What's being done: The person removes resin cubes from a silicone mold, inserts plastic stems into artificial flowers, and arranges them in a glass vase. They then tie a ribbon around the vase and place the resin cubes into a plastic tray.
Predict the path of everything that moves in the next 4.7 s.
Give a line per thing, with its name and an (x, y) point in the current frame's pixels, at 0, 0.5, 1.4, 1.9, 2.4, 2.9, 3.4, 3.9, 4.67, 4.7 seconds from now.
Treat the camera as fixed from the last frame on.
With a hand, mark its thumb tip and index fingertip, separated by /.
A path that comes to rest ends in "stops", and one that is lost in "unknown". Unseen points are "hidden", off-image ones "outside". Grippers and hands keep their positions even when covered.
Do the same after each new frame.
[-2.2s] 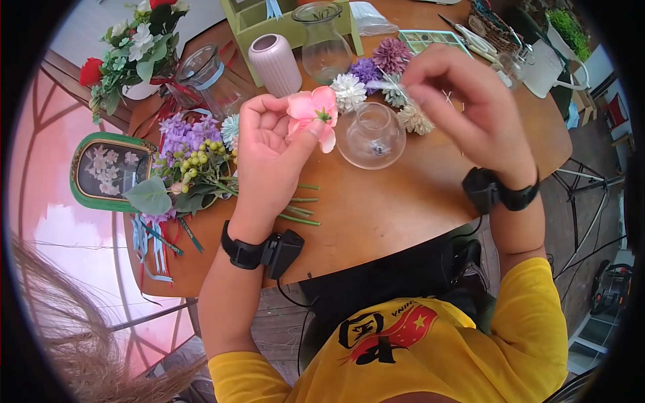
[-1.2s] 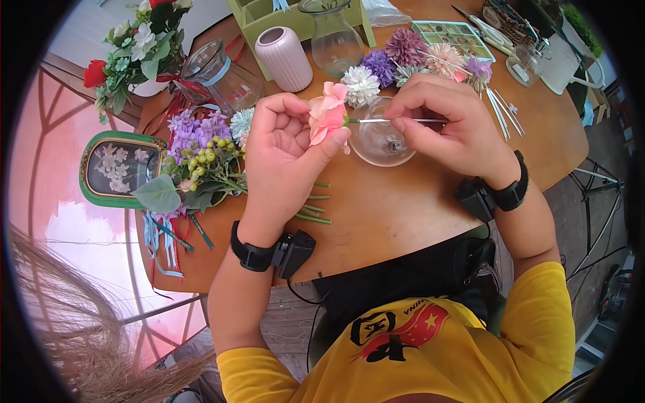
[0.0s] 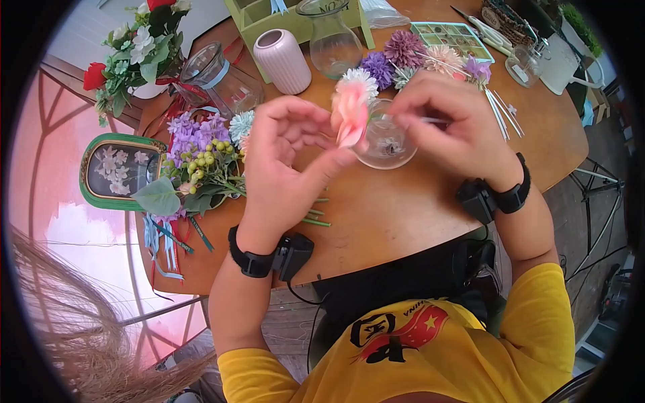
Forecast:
pink rose flower head: (350, 114) (402, 19) (398, 80) stops
peach pompom flower head: (245, 144) (272, 143) (308, 144) (311, 142) (314, 118) (320, 113) (321, 117) (326, 119) (333, 119) (333, 119)
white plastic stem: (413, 119) (443, 57) (439, 99) (439, 99) (439, 99) hidden hidden hidden hidden hidden
white plastic stem: hidden hidden hidden hidden hidden hidden hidden (490, 61) (398, 113) (398, 113)
left hand: (345, 146)/(313, 110) (312, 133)/(301, 113) (299, 149)/(321, 124) (315, 151)/(318, 118) (316, 125)/(310, 101) (308, 115)/(299, 94) (310, 116)/(291, 87) (315, 124)/(317, 114) (344, 141)/(336, 110) (345, 142)/(336, 109)
right hand: (409, 119)/(398, 110) (443, 63)/(434, 50) (450, 51)/(443, 37) (506, 107)/(510, 105) (499, 116)/(505, 117) (504, 116)/(508, 119) (504, 113)/(510, 118) (489, 58)/(483, 51) (418, 112)/(395, 109) (417, 111)/(393, 108)

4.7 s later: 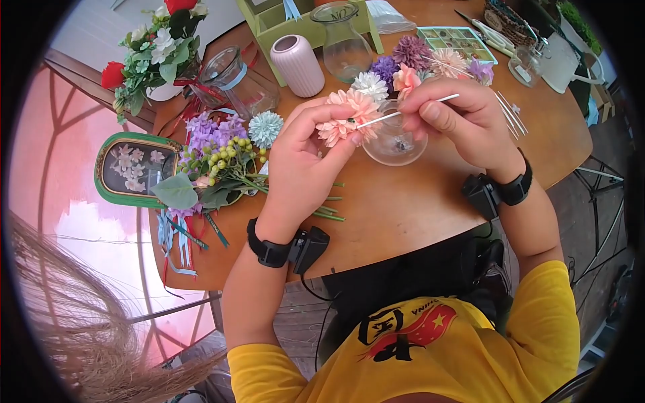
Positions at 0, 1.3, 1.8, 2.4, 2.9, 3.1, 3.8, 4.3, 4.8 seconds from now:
peach pompom flower head: (348, 117) (352, 127) (353, 126) (423, 34) (424, 42) (428, 48) (432, 52) stops
pale pink pompom flower head: (317, 165) (317, 165) (317, 165) (317, 165) (317, 165) (315, 158) (331, 151) (331, 119) (318, 108)
white plastic stem: (407, 111) (401, 122) (405, 124) (450, 70) (448, 76) (447, 79) (443, 87) stops
left hand: (359, 138)/(351, 108) (360, 143)/(355, 124) (364, 149)/(356, 112) (310, 120)/(303, 92) (329, 158)/(316, 129) (328, 158)/(319, 133) (344, 160)/(335, 127) (315, 109)/(308, 80) (327, 119)/(329, 88)
right hand: (424, 108)/(402, 106) (406, 129)/(394, 125) (407, 130)/(392, 125) (435, 65)/(431, 44) (435, 75)/(436, 66) (438, 74)/(437, 67) (508, 48)/(503, 37) (502, 117)/(508, 118) (520, 91)/(523, 94)

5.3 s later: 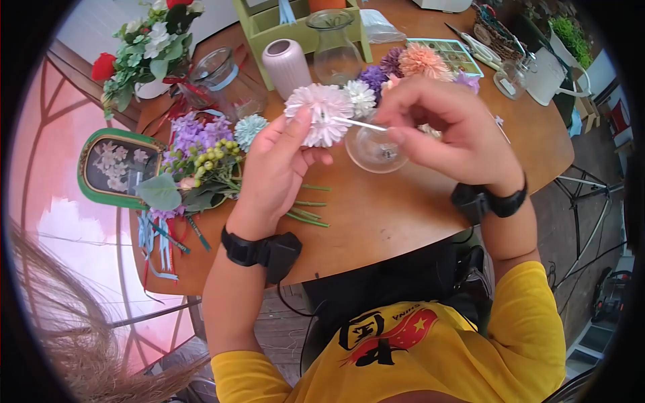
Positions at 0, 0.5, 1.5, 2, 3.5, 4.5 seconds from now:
pale pink pompom flower head: (319, 115) (323, 116) (327, 116) (336, 126) (393, 43) (374, 87)
light blue pompom flower head: (251, 132) (251, 132) (251, 132) (251, 132) (251, 132) (305, 127)
white plastic stem: (371, 126) (379, 129) (384, 128) (389, 137) (428, 61) (408, 101)
left hand: (298, 111)/(326, 110) (308, 112)/(320, 97) (326, 134)/(304, 107) (337, 146)/(317, 114) (297, 142)/(287, 111) (311, 137)/(304, 113)
right hand: (395, 137)/(386, 119) (388, 135)/(377, 123) (389, 133)/(381, 123) (383, 140)/(378, 130) (430, 58)/(432, 46) (413, 84)/(407, 72)

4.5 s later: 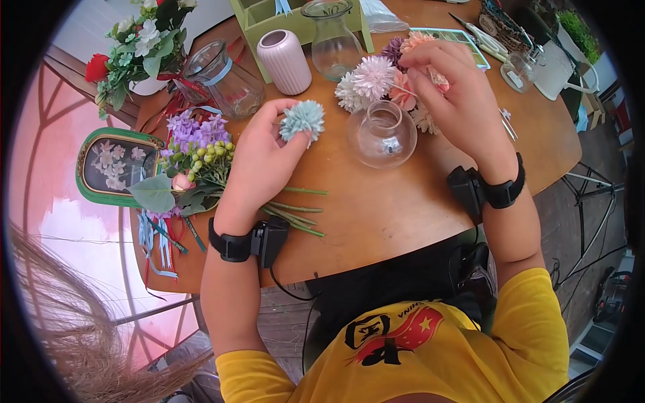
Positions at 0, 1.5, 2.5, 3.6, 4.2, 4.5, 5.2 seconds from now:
light blue pompom flower head: (301, 121) (309, 110) (311, 116) (319, 126) (317, 128) (325, 123) (331, 120)
white plastic stem: hidden hidden (362, 111) (381, 126) (383, 124) (388, 121) (377, 117)
left hand: (308, 131)/(301, 106) (316, 119)/(310, 87) (309, 111)/(313, 87) (322, 120)/(311, 100) (322, 118)/(311, 98) (322, 125)/(314, 97) (329, 131)/(321, 97)
right hand: (416, 74)/(410, 62) (501, 120)/(505, 123) (405, 108)/(390, 102) (406, 127)/(391, 122) (405, 121)/(394, 117) (404, 121)/(389, 114) (396, 118)/(383, 112)

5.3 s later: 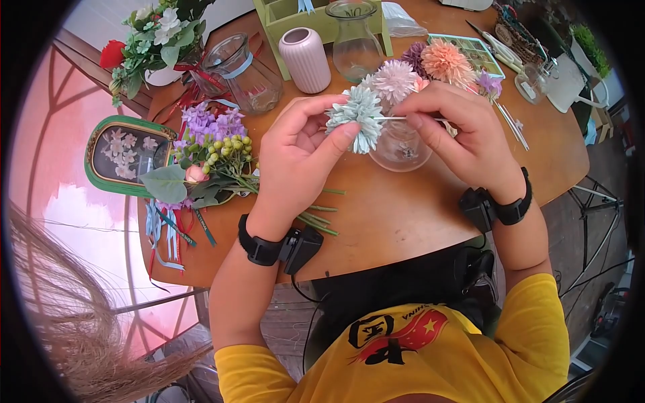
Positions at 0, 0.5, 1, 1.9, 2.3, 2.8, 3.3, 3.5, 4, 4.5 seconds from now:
light blue pompom flower head: (356, 119) (360, 115) (428, 31) (414, 59) stops
white plastic stem: (403, 119) (401, 119) (466, 43) (449, 68) (449, 70) hidden hidden hidden hidden hidden
purple flower and berry bouquet: (211, 161) (211, 161) (211, 161) (211, 161) (211, 161) (211, 161) (200, 173) (191, 163) (165, 162) (201, 154)
left hand: (352, 132)/(345, 97) (359, 133)/(346, 91) (323, 112)/(315, 83) (366, 157)/(352, 166) (346, 136)/(327, 158) (259, 149)/(272, 140) (242, 202)/(267, 182) (241, 181)/(258, 172) (264, 195)/(262, 193) (284, 179)/(287, 179)
right hand: (419, 121)/(404, 104) (418, 120)/(404, 71) (464, 54)/(466, 34) (454, 63)/(456, 56) (462, 53)/(464, 47) (459, 54)/(457, 43) (454, 57)/(449, 48) (453, 59)/(446, 50) (453, 58)/(447, 48) (457, 54)/(453, 45)

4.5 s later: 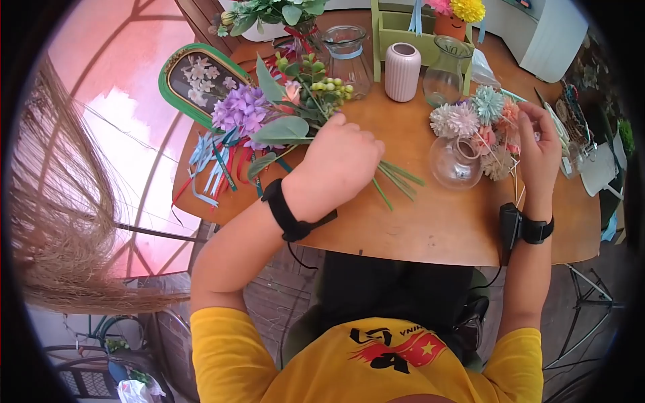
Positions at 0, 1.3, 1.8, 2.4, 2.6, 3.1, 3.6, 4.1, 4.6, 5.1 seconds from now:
pale pink pompom flower head: (461, 121) (461, 121) (461, 121) (461, 121) (461, 121) (461, 121) (474, 131) (505, 111) (474, 159) (484, 164)
light blue pompom flower head: (487, 104) (527, 105) (480, 123) (455, 143) (459, 136) (461, 148) (444, 143) (444, 150) (432, 154) (437, 155)
white plastic stem: (489, 146) (489, 146) hidden hidden hidden hidden (475, 170) (481, 144) hidden hidden
white plastic stem: hidden hidden (479, 157) hidden hidden hidden (456, 178) (457, 174) hidden hidden
purple flower and berry bouquet: (290, 109) (278, 134) stops
left hand: (359, 157)/(360, 158) (452, 192)/(459, 140) (450, 200)/(456, 143) (451, 164)/(452, 127) (445, 157)/(448, 123) (440, 152)/(442, 140) (438, 147)/(443, 135) (434, 145)/(436, 135) (431, 153)/(439, 136) (432, 152)/(440, 126)
right hand: (521, 113)/(519, 105) (522, 119)/(523, 104) (484, 145)/(495, 93) (487, 152)/(485, 143) (485, 156)/(486, 149) (485, 166)/(490, 165) (481, 173)/(490, 169) (479, 152)/(496, 101) (464, 175)/(477, 102) (531, 110)/(528, 107)

